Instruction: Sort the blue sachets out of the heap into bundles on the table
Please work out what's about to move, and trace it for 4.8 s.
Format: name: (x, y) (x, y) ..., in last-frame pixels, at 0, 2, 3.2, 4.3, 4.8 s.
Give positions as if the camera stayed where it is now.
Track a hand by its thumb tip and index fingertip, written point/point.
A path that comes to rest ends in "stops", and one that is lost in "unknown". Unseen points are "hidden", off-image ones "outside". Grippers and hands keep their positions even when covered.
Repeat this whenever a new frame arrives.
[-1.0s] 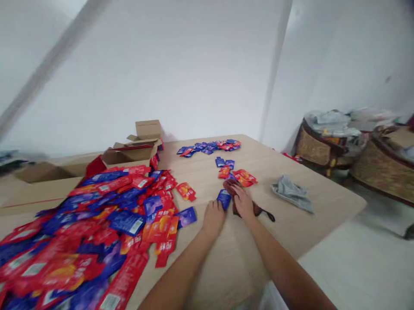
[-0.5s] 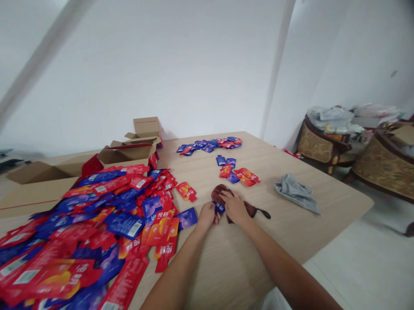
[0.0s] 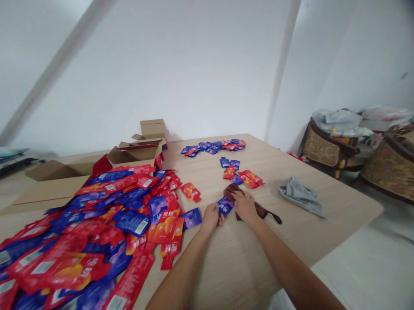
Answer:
brown cloth: (243, 201) (239, 195) (241, 197) (238, 207) (236, 213)
blue sachet: (225, 206) (157, 233) stops
red sachet: (229, 173) (222, 199) (227, 197) (173, 205) (125, 212)
left hand: (219, 205)/(222, 212) (220, 217)/(227, 210) (218, 196)/(220, 199) unknown
right hand: (236, 203)/(228, 195) (232, 196)/(226, 189) (242, 199)/(238, 190) unknown

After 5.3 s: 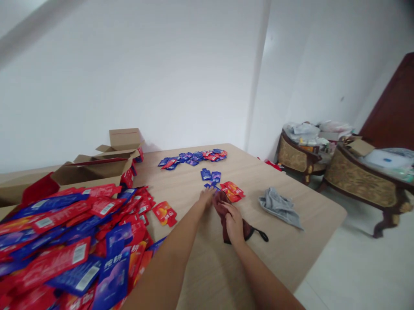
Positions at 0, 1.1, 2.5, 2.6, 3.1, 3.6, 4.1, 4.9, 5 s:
brown cloth: (229, 217) (229, 222) (223, 221) (224, 221) (224, 221) (236, 212) (223, 214) (218, 224) (213, 228)
blue sachet: (211, 187) (207, 228) (199, 233) (197, 231) hidden hidden hidden hidden hidden
red sachet: (230, 192) (230, 192) (230, 192) (230, 192) (230, 192) (226, 186) (209, 216) (200, 234) (199, 240)
left hand: (218, 195)/(219, 189) (206, 239)/(200, 230) (197, 234)/(195, 238) (194, 232)/(191, 236) (162, 199)/(165, 201) (234, 198)/(235, 189) (204, 227)/(214, 213) (189, 240)/(196, 240) (189, 240)/(196, 240)
right hand: (229, 216)/(221, 205) (220, 224)/(215, 215) (216, 224)/(210, 213) (217, 223)/(212, 212) (220, 221)/(214, 209) (236, 210)/(235, 196) (223, 217)/(216, 205) (212, 228)/(202, 219) (210, 233)/(199, 227)

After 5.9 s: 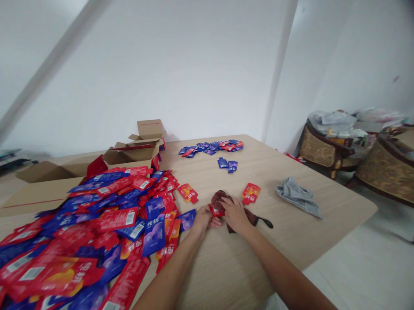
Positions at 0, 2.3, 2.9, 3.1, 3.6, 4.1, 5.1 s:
brown cloth: (230, 208) hidden (234, 206) (247, 200) (226, 213) (230, 208) (244, 205)
red sachet: (251, 194) (224, 198) (228, 199) (229, 200) (231, 201) (202, 207) (128, 224)

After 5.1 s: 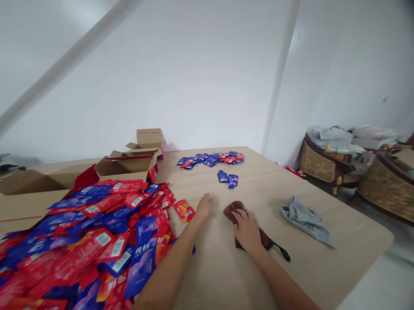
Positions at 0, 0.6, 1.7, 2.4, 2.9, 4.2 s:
brown cloth: (245, 225) (235, 221) stops
blue sachet: (223, 177) (220, 177) (202, 197) stops
blue sachet: (233, 181) (231, 178) (214, 200) stops
bunch of red and blue sachets: (188, 163) (188, 163) (188, 163) (188, 167) (188, 187) (187, 186)
bunch of red and blue sachets: (226, 158) (226, 158) (226, 158) (226, 158) (226, 158) (222, 169)
right hand: (238, 224)/(232, 212) (223, 183)/(225, 177) (191, 173)/(192, 168) (187, 176)/(187, 172) (201, 181)/(200, 180) (218, 172)/(218, 168)

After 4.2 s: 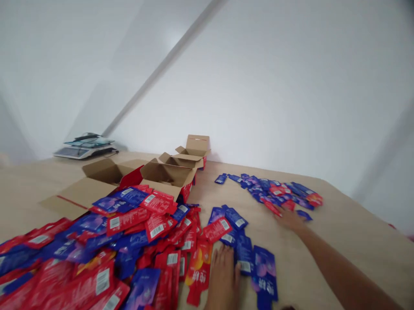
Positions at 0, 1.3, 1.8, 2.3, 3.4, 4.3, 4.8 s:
bunch of red and blue sachets: (279, 207) (258, 262) stops
bunch of mostly blue sachets: (262, 190) hidden hidden hidden (279, 254) stops

